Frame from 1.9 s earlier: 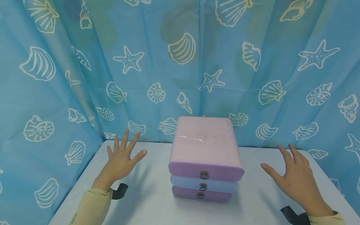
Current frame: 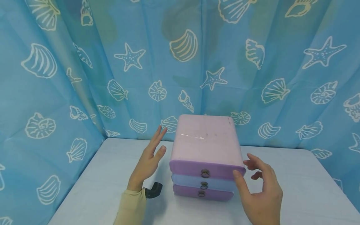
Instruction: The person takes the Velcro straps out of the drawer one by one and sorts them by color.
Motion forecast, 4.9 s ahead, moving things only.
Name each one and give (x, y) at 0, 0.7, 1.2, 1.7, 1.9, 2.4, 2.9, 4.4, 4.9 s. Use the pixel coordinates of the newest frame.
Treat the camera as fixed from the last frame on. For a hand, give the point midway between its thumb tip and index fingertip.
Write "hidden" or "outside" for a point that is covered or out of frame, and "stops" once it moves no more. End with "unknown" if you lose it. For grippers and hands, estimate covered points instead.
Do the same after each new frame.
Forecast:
purple plastic drawer: (207, 170) (207, 170) (207, 171) (207, 171) (207, 171) (207, 176) (207, 181) (208, 208) (207, 209)
left hand: (170, 136) (179, 139) (182, 141) stops
right hand: (240, 160) (212, 174) (208, 174) (208, 175) (208, 175) (208, 179) (208, 184) (208, 216) unknown

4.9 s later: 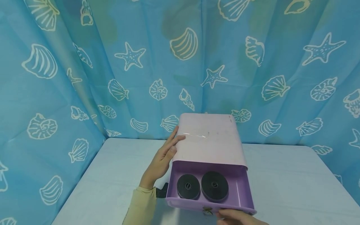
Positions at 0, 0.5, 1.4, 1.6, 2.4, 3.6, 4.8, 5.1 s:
larger black Velcro roll: (214, 186) (214, 186) (214, 186) (214, 186) (215, 186) (216, 185) (242, 173) (249, 167)

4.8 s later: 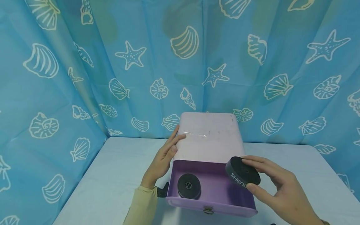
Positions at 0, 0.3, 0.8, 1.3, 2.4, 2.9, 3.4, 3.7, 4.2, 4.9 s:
larger black Velcro roll: (243, 173) (251, 167) (263, 159) (268, 155) (260, 156) (258, 159) (256, 165) (256, 166) (256, 168) (256, 169)
right hand: (243, 168) (250, 163) (265, 156) (268, 152) (259, 153) (257, 157) (255, 163) (254, 165) stops

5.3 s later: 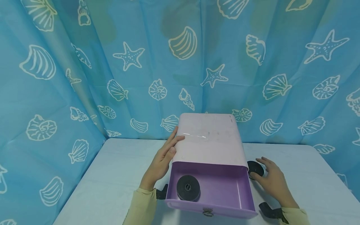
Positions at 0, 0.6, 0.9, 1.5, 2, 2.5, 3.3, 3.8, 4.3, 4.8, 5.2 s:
right hand: (253, 164) (255, 156) (256, 153) (255, 158) (237, 169) (213, 177) (194, 182) (189, 187) (190, 192) (190, 191) (190, 186)

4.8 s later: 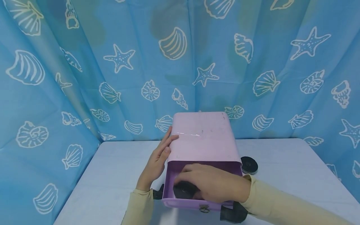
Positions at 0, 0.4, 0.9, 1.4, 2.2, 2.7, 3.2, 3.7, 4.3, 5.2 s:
smaller black Velcro roll: (185, 187) (185, 185) (188, 179) (198, 169) (221, 157) (239, 151) (250, 150) (258, 151) (266, 150) (267, 158)
right hand: (185, 189) (185, 184) (188, 175) (198, 166) (221, 155) (238, 150) (249, 147) (256, 147) (265, 148) (267, 155)

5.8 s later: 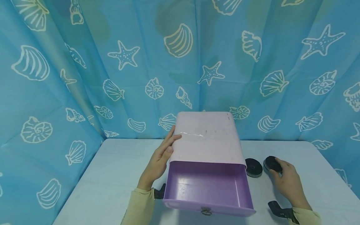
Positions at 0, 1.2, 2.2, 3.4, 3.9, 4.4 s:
right hand: (273, 162) (273, 165) (267, 153) (256, 168) (245, 194) unknown

